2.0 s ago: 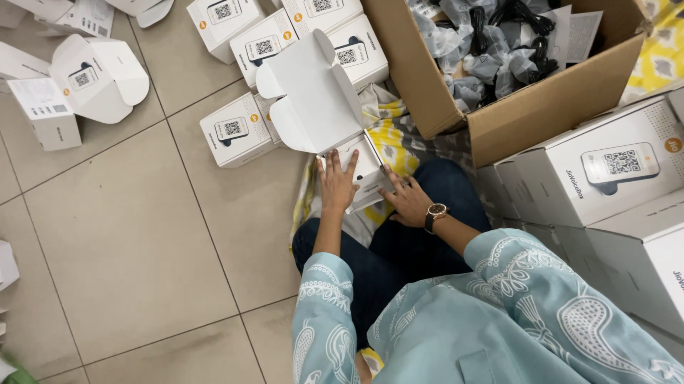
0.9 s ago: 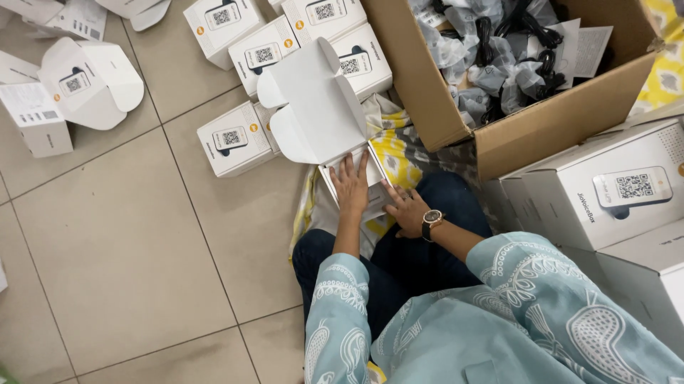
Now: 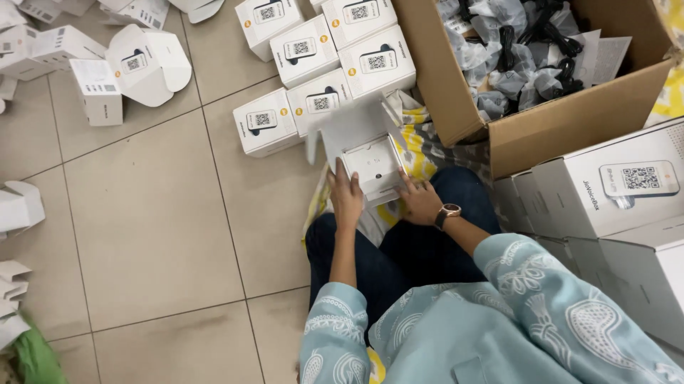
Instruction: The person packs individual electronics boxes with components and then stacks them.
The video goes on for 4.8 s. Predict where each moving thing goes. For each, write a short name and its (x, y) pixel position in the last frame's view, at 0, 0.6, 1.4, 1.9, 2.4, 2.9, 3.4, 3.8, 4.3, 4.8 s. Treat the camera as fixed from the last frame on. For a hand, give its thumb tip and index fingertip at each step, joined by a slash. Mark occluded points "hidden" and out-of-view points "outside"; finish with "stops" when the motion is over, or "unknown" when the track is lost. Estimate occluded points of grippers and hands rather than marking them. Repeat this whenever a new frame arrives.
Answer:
white JioVoiceBox box: (369, 167) (369, 170) (370, 172) (372, 181) (370, 178) (367, 175) (360, 173) (363, 190) (560, 119) (623, 181)
left hand: (355, 174)/(338, 157) (359, 201)/(358, 192) (390, 235)/(382, 223) (368, 204)/(347, 194) (376, 207)/(362, 197) (349, 202)/(342, 199) (343, 183)/(327, 178) (346, 199)/(336, 204) (497, 153)/(490, 116) (562, 162)/(542, 123)
right hand: (400, 218)/(395, 189) (399, 179)/(398, 164) (399, 250)/(395, 230) (385, 181)/(393, 167) (386, 181)/(392, 179) (390, 180)/(395, 179) (379, 173)/(390, 159) (381, 218)/(394, 186) (524, 251)/(644, 212) (525, 256)/(615, 218)

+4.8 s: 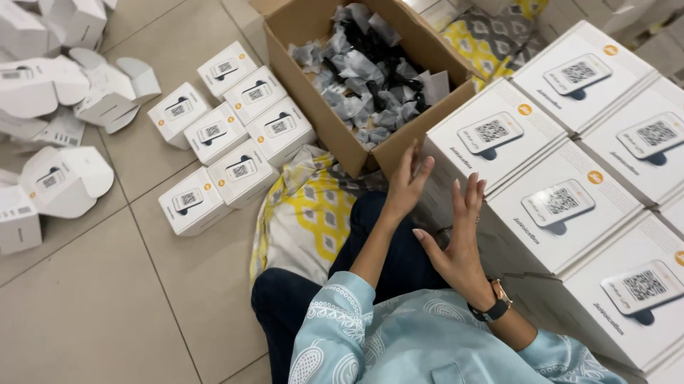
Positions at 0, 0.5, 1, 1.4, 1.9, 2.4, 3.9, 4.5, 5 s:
white JioVoiceBox box: (192, 202) (192, 202) (196, 193) (198, 219) (187, 246) (252, 236) (307, 216) (296, 218) (305, 226)
left hand: (430, 162)/(414, 140) (259, 211)/(241, 215) (226, 202)/(171, 214) (252, 238)/(215, 252) (235, 236)/(183, 257) (270, 264)/(241, 258) (315, 240)/(326, 246) (307, 248)/(325, 248) (323, 256)/(345, 257)
right hand: (418, 232)/(456, 183) (326, 239)/(316, 212) (356, 261)/(336, 228) (350, 264)/(331, 230) (351, 261)/(334, 233) (347, 255)/(333, 230) (328, 219)/(333, 218) (363, 231)/(356, 231) (348, 264)/(348, 261)

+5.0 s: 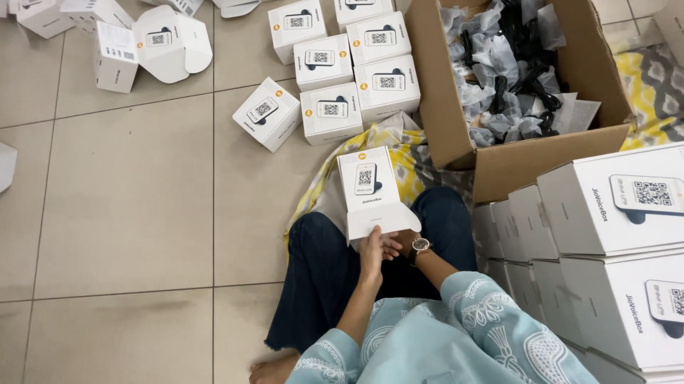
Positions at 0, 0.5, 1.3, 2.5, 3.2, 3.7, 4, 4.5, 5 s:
left hand: (376, 226)/(396, 235) (384, 218)/(402, 228) (388, 194)/(378, 177) (374, 206)/(375, 204) (377, 206)/(375, 206) (375, 204)/(375, 200) (413, 166)/(418, 145) (474, 152)/(486, 130) (472, 172)/(465, 173)
right hand: (387, 242)/(387, 239) (384, 238)/(383, 233) (385, 239)/(383, 206) (385, 237)/(380, 211) (389, 235)/(383, 210) (387, 238)/(380, 206) (425, 178)/(419, 175) (481, 100)/(485, 96) (475, 116)/(503, 104)

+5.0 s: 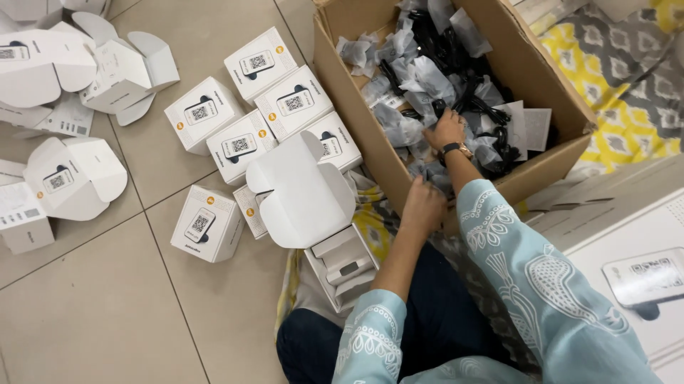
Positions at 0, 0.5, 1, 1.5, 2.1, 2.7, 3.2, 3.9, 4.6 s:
coiled black cable: hidden hidden (415, 98) (366, 208) (351, 238) (348, 247) stops
adapter in translucent plastic bag: hidden hidden (415, 116) (344, 209) (341, 285) (370, 292) (367, 295) (368, 303) (347, 251)
left hand: (441, 201)/(435, 202) (448, 204)/(441, 203) (448, 213)/(452, 192) (330, 257)/(329, 238) (327, 304)/(331, 294) (385, 339)/(375, 327) (362, 327)/(355, 310) (375, 324)/(356, 301) (351, 260)/(341, 240)
right hand: (427, 129)/(451, 107) (428, 130)/(434, 120) (416, 114)/(426, 105) (361, 197)/(357, 194) (356, 249)/(355, 232) (373, 283)/(359, 289) (374, 293)/(367, 295) (368, 306)/(364, 290) (382, 298)/(372, 253)

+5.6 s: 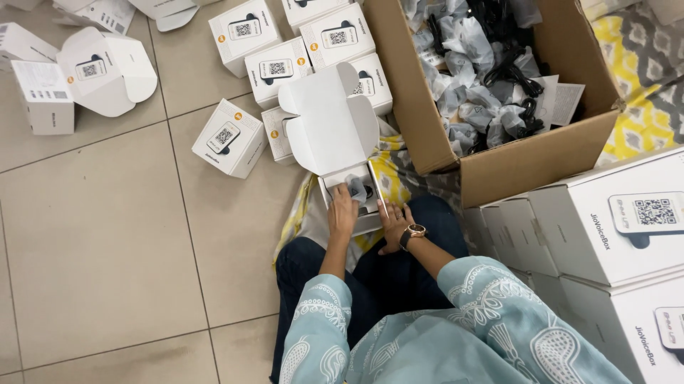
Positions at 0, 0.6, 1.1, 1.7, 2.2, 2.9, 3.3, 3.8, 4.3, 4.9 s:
left hand: (356, 199)/(345, 185) (362, 209)/(355, 185) (361, 208)/(352, 189) (352, 200)/(344, 187) (360, 209)/(357, 209) (370, 215)/(364, 185) (355, 211)/(358, 178) (362, 206)/(357, 166) (369, 193)/(356, 170) (334, 190)/(319, 175)
right hand: (379, 254)/(380, 200) (378, 254)/(380, 200) (378, 253)/(380, 199) (378, 254)/(380, 200) (376, 241)/(380, 197) (380, 243)/(377, 202) (379, 246)/(375, 203) (384, 246)/(373, 206) (385, 249)/(374, 211) (379, 242)/(369, 211)

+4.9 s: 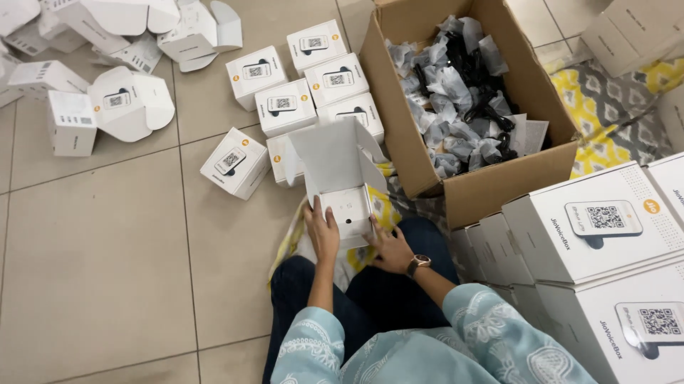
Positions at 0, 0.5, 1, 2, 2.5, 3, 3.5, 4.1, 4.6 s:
white JioVoiceBox box: (344, 211) (350, 216) (350, 214) (352, 222) (351, 228) (349, 225) (347, 222) (339, 203) (330, 195)
left hand: (330, 210)/(316, 195) (341, 242)/(339, 237) (348, 240)/(341, 236) (347, 272)/(352, 273) (347, 243)/(328, 241) (347, 242)/(334, 239) (337, 246)/(332, 238) (315, 198)/(319, 213) (316, 194)/(302, 193)
right hand: (371, 264)/(362, 233) (378, 217)/(378, 213) (370, 220)/(369, 215) (381, 262)/(376, 272) (367, 224)/(368, 223) (366, 229)/(368, 230) (371, 226)/(374, 227) (352, 186)/(347, 189) (345, 191)/(347, 178)

